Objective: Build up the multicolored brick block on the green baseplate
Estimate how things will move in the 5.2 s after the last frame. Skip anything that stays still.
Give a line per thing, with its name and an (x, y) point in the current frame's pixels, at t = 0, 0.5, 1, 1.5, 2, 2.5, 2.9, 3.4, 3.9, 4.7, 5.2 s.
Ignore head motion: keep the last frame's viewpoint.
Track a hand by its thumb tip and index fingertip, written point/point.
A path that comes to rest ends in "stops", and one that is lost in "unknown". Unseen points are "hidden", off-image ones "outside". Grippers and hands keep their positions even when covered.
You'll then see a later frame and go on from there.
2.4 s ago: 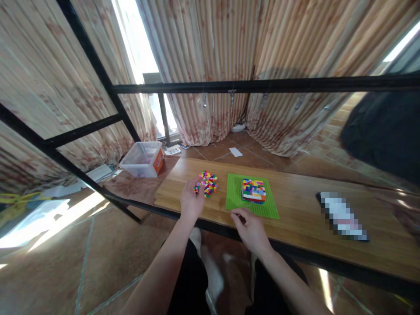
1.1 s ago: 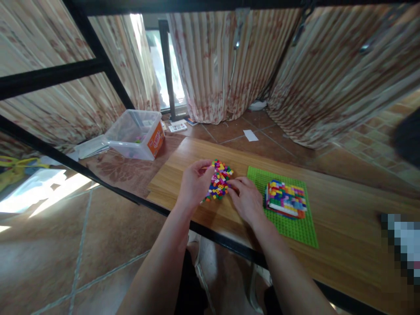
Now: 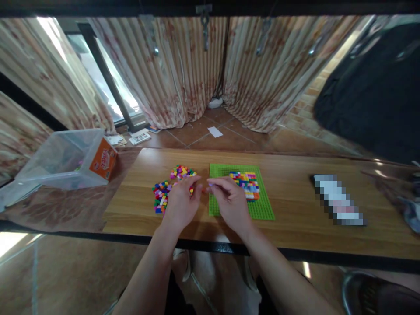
small lavender brick: (208, 188) (260, 181) (247, 184) (246, 185) (246, 186) hidden hidden hidden hidden hidden hidden
small orange brick: hidden hidden (203, 189) (203, 189) (203, 189) (203, 189) (203, 189) (203, 189) (205, 185) (253, 185) (253, 186)
left hand: (199, 185)/(203, 180) (228, 193)/(232, 185) (237, 192)/(241, 184) (241, 196)/(244, 188) (242, 197)/(245, 188) (241, 198)/(245, 189) (234, 194)/(238, 186) (197, 189)/(201, 187) (205, 186)/(208, 189) (253, 189)/(257, 192) (251, 190)/(257, 193)
right hand: (213, 187)/(205, 183) (262, 183)/(258, 181) (252, 188)/(247, 189) (251, 186)/(248, 187) (249, 183)/(252, 181) (247, 182)/(251, 182) (260, 177)/(256, 179) (246, 180)/(244, 168) (248, 181)/(248, 170) (263, 177)/(258, 171) (264, 178)/(258, 173)

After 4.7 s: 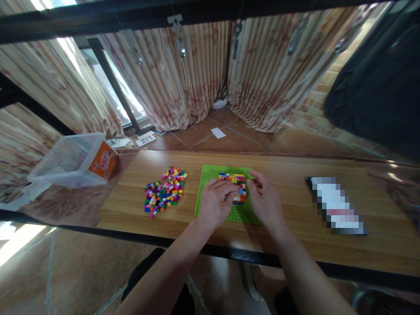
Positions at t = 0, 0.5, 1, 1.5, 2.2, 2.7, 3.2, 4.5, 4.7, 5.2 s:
left hand: (237, 191)/(241, 194) (236, 192)/(243, 195) (234, 192)/(240, 184) (233, 193)/(240, 181) (235, 195)/(240, 180) (179, 197)/(185, 196) (184, 193)/(187, 195) (233, 193)/(235, 185) (234, 192)/(236, 185) (230, 193)/(236, 183)
right hand: (249, 179)/(246, 173) (250, 180)/(245, 175) (247, 182)/(245, 175) (240, 191)/(239, 174) (239, 190)/(239, 177) (239, 184)/(242, 176) (239, 182)/(242, 175) (245, 182)/(244, 176) (244, 181)/(244, 176) (236, 188)/(239, 174)

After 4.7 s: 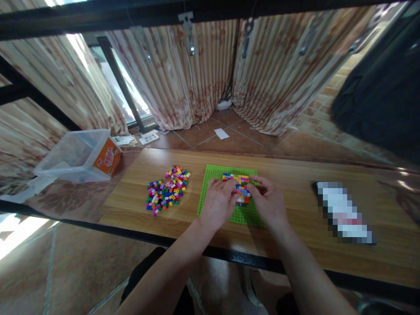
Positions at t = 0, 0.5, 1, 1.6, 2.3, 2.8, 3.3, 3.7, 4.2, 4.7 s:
small green brick: hidden hidden hidden hidden hidden hidden hidden (209, 183) (219, 182) hidden
left hand: (238, 194)/(240, 187) (234, 194)/(240, 184) (233, 191)/(239, 182) (224, 187)/(229, 179) (200, 185)/(203, 176) (172, 185)/(175, 181) (176, 183)/(179, 179) (208, 186)/(212, 180) (217, 188)/(220, 175) (220, 185)/(223, 185)
right hand: (248, 183)/(248, 178) (239, 189)/(243, 176) (240, 189)/(241, 175) (248, 184)/(250, 173) (222, 196)/(232, 174) (230, 195)/(233, 177) (233, 193)/(234, 177) (229, 186)/(226, 173) (222, 187)/(216, 184) (245, 177)/(242, 175)

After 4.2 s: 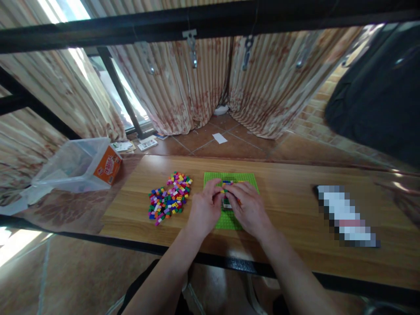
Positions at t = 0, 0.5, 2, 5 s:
left hand: (220, 194)/(223, 182) (223, 192)/(227, 192) (223, 193)/(226, 195) (225, 192)/(229, 190)
right hand: (226, 194)/(220, 191) (248, 183)/(245, 181) (237, 196)/(236, 193) (238, 193)/(239, 185)

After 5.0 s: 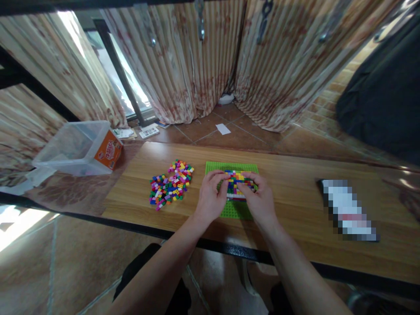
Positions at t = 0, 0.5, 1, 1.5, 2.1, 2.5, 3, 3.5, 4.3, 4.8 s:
left hand: (226, 181)/(231, 179) (227, 187)/(232, 180) (229, 186)/(232, 180) (227, 188)/(231, 178) (224, 195)/(231, 172) (177, 182)/(183, 177) (182, 183)/(183, 182) (184, 184)/(184, 183) (190, 185)/(193, 184) (190, 186)/(193, 183)
right hand: (240, 183)/(241, 175) (239, 185)/(240, 175) (238, 185)/(239, 176) (240, 183)/(240, 175) (254, 176)/(249, 173) (247, 177)/(250, 168) stops

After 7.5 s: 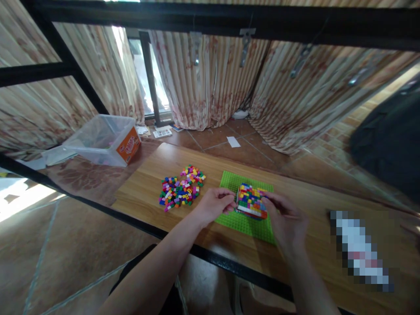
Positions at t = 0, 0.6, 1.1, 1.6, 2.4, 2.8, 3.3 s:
small purple brick: (262, 196) (255, 200) (251, 201) hidden hidden hidden hidden
left hand: (236, 197)/(237, 199) (242, 198)/(241, 205) (243, 199)/(242, 206) (237, 196)/(240, 203) (230, 198)/(234, 193) (238, 198)/(241, 194) (242, 207)/(246, 192)
right hand: (264, 199)/(263, 195) (260, 203)/(256, 201) (254, 204)/(251, 200) (254, 198)/(258, 189) (256, 200)/(254, 194) (249, 201)/(243, 193) (241, 205)/(234, 198)

